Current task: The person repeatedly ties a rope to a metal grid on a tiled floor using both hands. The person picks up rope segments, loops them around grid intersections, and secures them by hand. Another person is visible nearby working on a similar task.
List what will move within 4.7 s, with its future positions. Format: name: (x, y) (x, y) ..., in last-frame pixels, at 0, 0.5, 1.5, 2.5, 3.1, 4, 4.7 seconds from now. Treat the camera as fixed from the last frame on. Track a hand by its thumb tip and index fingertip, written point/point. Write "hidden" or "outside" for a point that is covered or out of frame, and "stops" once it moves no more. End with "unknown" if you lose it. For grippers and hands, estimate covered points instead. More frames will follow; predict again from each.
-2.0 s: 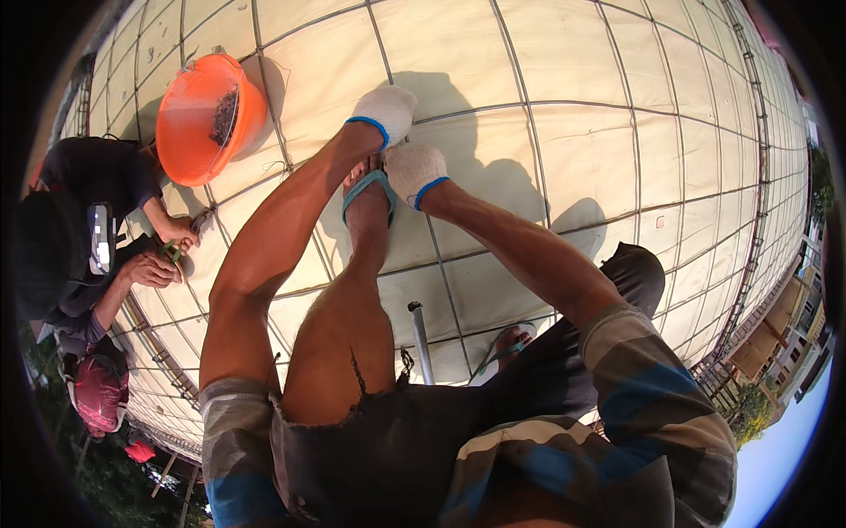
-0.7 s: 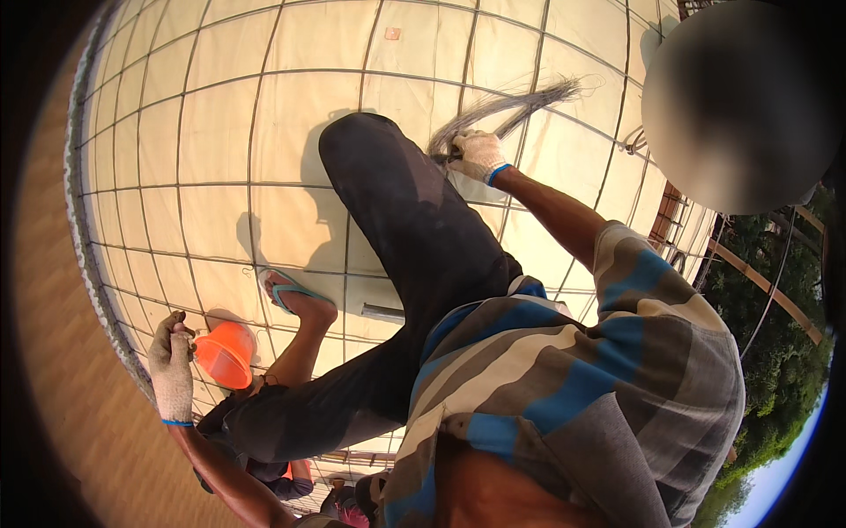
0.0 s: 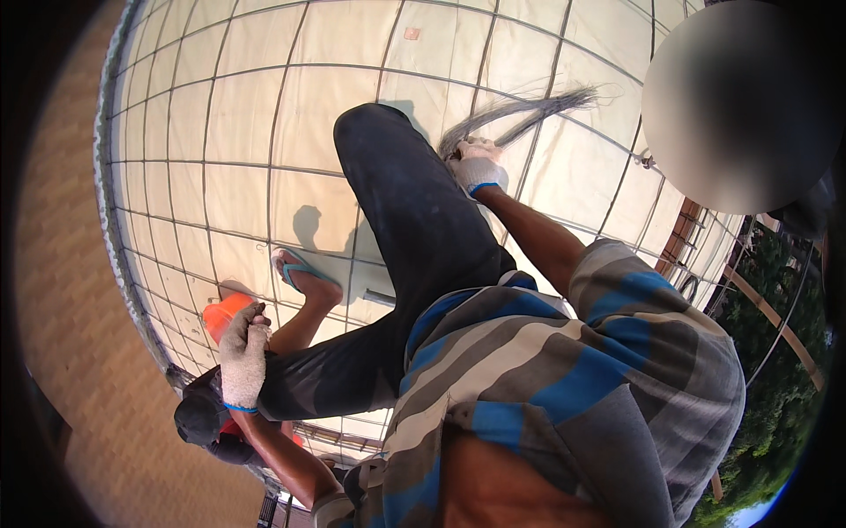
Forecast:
thin steel tie wire: hidden (469, 153) (502, 139) (207, 209) (193, 251) (230, 202) (297, 148)
left hand: (257, 319)/(260, 309) (275, 306)/(279, 291) (401, 198)/(418, 194) (209, 208)/(227, 197) (188, 232)/(196, 209) (244, 186)/(286, 168) (304, 239)/(338, 243)
right hand: (453, 155)/(462, 151) (461, 156)/(471, 155) (509, 150)/(517, 140) (469, 248)/(466, 240) (469, 84)/(447, 81) (240, 181)/(239, 151) (290, 28)/(270, 42)

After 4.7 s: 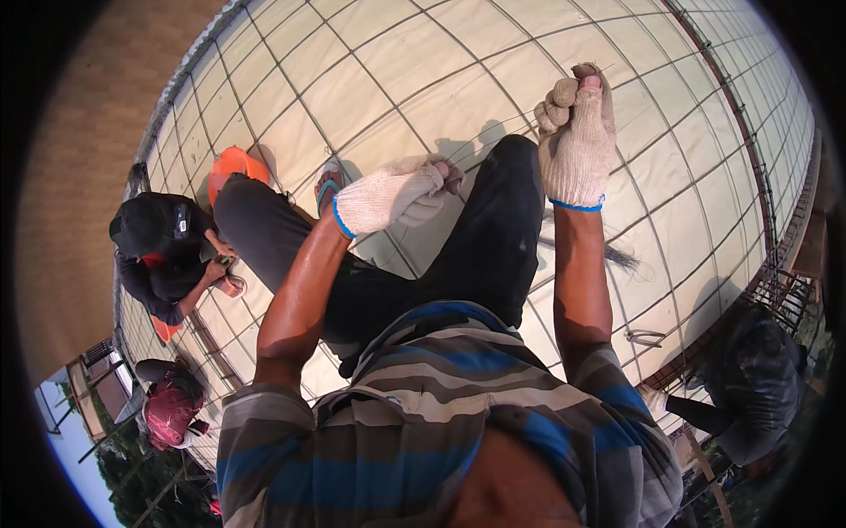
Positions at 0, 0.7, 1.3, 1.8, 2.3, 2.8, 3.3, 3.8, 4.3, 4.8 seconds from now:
thin steel tie wire: (518, 121) (471, 150) (455, 117) (435, 115) (416, 128) (430, 147) (436, 155) (408, 136) (397, 134) (399, 121)
left hand: (446, 168)/(455, 194) (342, 69)/(379, 57) (447, 127)/(424, 86) (422, 91)/(438, 82) (366, 51)/(397, 72) unknown
right hand: (594, 78)/(569, 64) (604, 152)/(593, 138) (501, 115)/(488, 102) (434, 127)/(442, 117) (462, 154)/(466, 129) (366, 24)/(351, 23) (444, 167)/(442, 171) (398, 143)/(405, 145) (399, 151)/(407, 147) (397, 129)/(402, 124)

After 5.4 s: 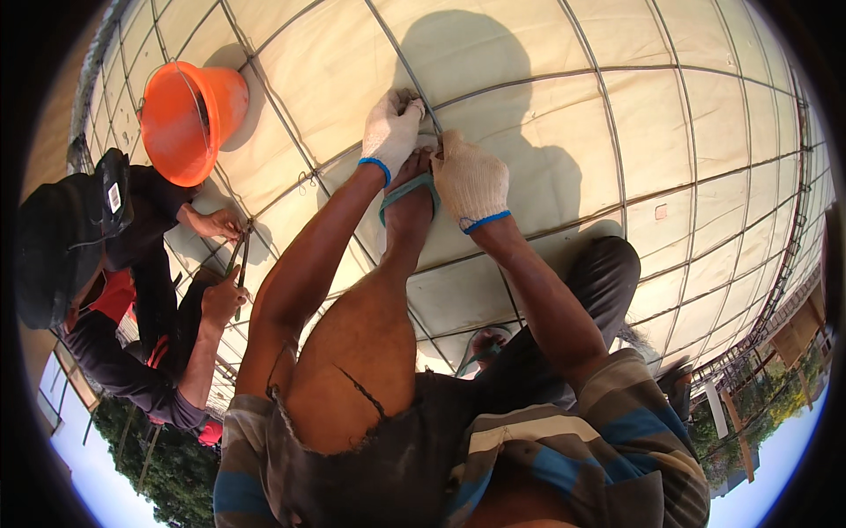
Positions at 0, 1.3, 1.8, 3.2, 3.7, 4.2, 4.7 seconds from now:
thin steel tie wire: (431, 125) (428, 114) (434, 107) (431, 110) (435, 113) (424, 121) (440, 109)
left hand: (419, 100)/(419, 101) (424, 115)/(423, 110) (425, 117)/(425, 103) (423, 97)/(415, 96) (432, 107)/(437, 95) (422, 123)/(415, 118) (447, 91)/(437, 90)
right hand: (436, 153)/(446, 149) (433, 135)/(443, 136) (436, 114)/(451, 100) (434, 136)/(443, 129) (415, 132)/(428, 127) (424, 111)/(436, 105) (435, 112)/(440, 125)

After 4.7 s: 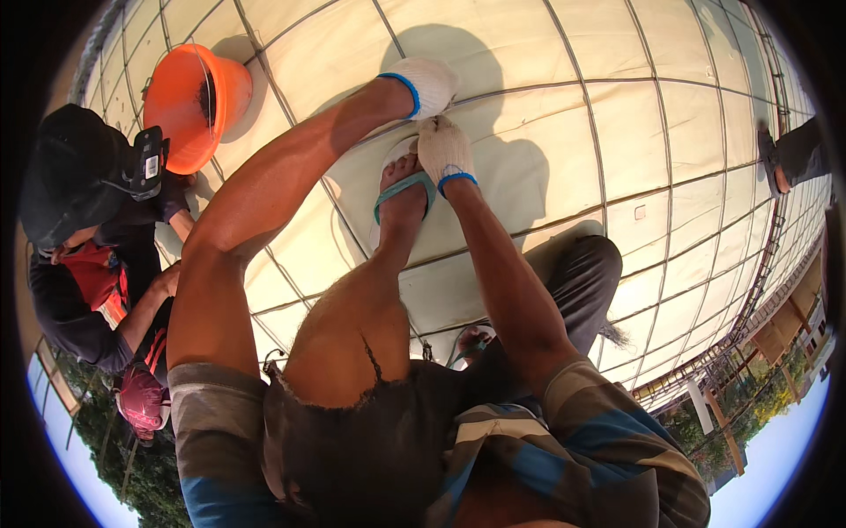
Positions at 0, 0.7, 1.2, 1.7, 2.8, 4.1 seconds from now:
thin steel tie wire: hidden hidden hidden (540, 288) (573, 432) (789, 311)
left hand: (439, 99)/(429, 98) (414, 111)/(406, 108) (356, 79)/(349, 57) (502, 333)/(505, 224) (609, 351)/(609, 363) (747, 326)/(733, 337)
right hand: (427, 119)/(429, 131) (430, 157)/(434, 152) (565, 300)/(573, 297) (537, 296)/(541, 291) (524, 480)/(552, 491) (817, 310)/(816, 296)

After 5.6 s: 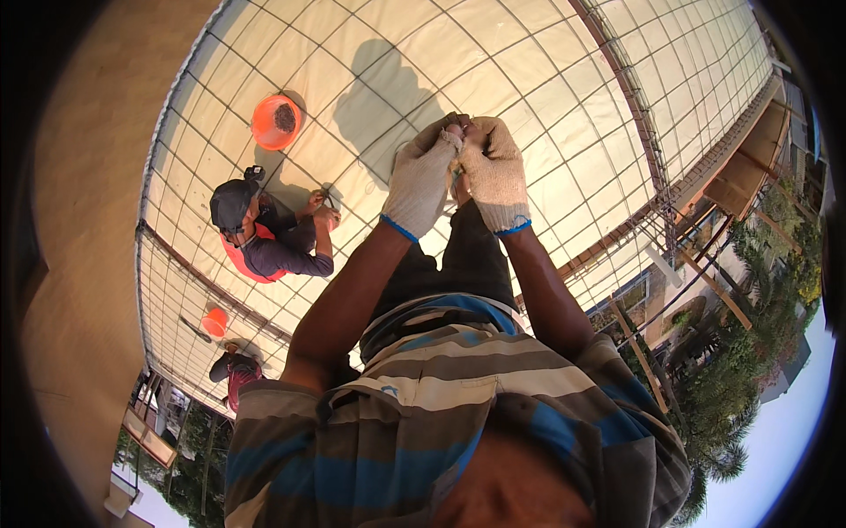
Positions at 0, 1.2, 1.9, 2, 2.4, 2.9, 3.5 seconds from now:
thin steel tie wire: (463, 135) (439, 164) (417, 116) (416, 118) (418, 111) (415, 108) (407, 124)
left hand: (447, 127)/(458, 121) (422, 166)/(428, 170) (394, 133)/(391, 130) (399, 133)/(395, 130) (402, 129)/(397, 125) (405, 121)/(402, 125) (403, 119)/(402, 123)
right hand: (459, 143)/(464, 136) (440, 162)/(436, 146) (416, 119)/(419, 116) (417, 119)/(416, 113) (420, 112)/(421, 104) (416, 109)/(419, 101) (403, 128)/(403, 132)

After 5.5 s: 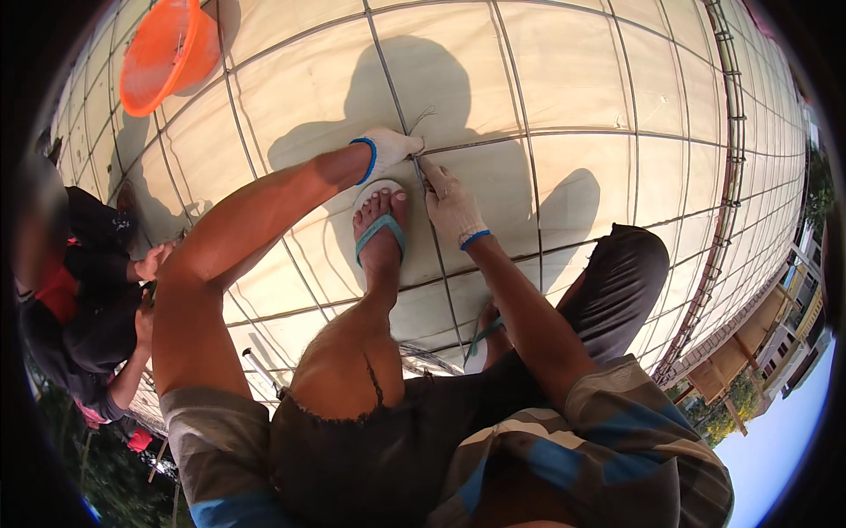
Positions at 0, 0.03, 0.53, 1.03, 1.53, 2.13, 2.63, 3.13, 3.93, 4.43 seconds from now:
thin steel tie wire: (420, 132) (422, 129) (418, 139) (418, 153) (386, 155) (412, 145) (425, 142) (416, 152) hidden hidden
left hand: (420, 142)/(410, 152) (423, 139)/(413, 151) (426, 133)/(410, 152) (405, 146)/(403, 145) (395, 155)/(394, 138) (401, 144)/(400, 138) (421, 158)/(407, 158) (417, 156)/(402, 168) (489, 140)/(508, 114) (471, 123)/(492, 105)
right hand: (433, 182)/(430, 168) (432, 176)/(429, 159) (418, 151)/(408, 155) (429, 174)/(434, 170) (399, 163)/(411, 159) (424, 155)/(428, 150) (427, 134)/(436, 134) (419, 144)/(427, 140) (591, 142)/(594, 126) (587, 131)/(592, 116)

